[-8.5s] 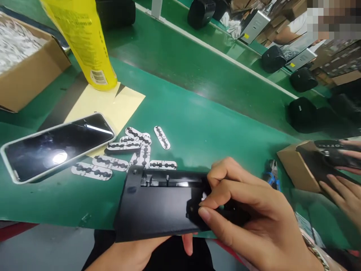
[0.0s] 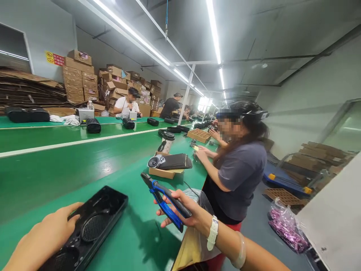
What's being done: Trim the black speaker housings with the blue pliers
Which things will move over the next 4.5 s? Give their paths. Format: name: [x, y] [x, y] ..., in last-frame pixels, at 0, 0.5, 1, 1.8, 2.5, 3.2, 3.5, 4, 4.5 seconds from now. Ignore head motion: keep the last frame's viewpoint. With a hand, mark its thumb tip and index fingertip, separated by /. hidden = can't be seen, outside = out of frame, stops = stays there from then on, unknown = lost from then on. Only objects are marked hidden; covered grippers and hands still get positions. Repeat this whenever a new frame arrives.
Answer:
black speaker housing: [90, 230] [82, 261] outside outside [72, 265] [73, 265] [72, 270] outside outside
blue-handled pliers: [164, 199] [127, 232] [115, 225] [114, 221] [113, 223] [110, 224] [113, 234] [94, 250] [93, 241]
left hand: [78, 213]/[82, 208] [68, 239]/[82, 228] [75, 236]/[80, 234] [74, 233]/[78, 235] [72, 232]/[78, 230] [71, 237]/[78, 233] outside/[64, 254] outside/[51, 270] outside/[48, 269]
right hand: [170, 194]/[160, 203] [127, 265]/[136, 246] [103, 256]/[118, 237] [104, 248]/[121, 231] [107, 255]/[117, 242] [99, 257]/[116, 244] outside/[116, 263] outside outside/[102, 263]

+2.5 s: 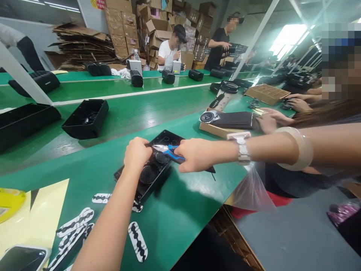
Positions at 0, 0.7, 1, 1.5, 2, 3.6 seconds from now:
black speaker housing: [152, 168] [153, 168] [153, 170] [153, 175] [152, 175] hidden
blue-handled pliers: [174, 153] [175, 152] [180, 159] [167, 166] [167, 160] [205, 142]
left hand: [148, 150]/[151, 151] [149, 153]/[152, 152] [138, 165]/[147, 160] [134, 168]/[143, 166] [136, 164]/[141, 164] unknown
right hand: [180, 169]/[184, 164] [179, 168]/[189, 164] [186, 184]/[192, 175] [173, 190]/[186, 179] [176, 179]/[187, 172] [196, 152]/[191, 148]

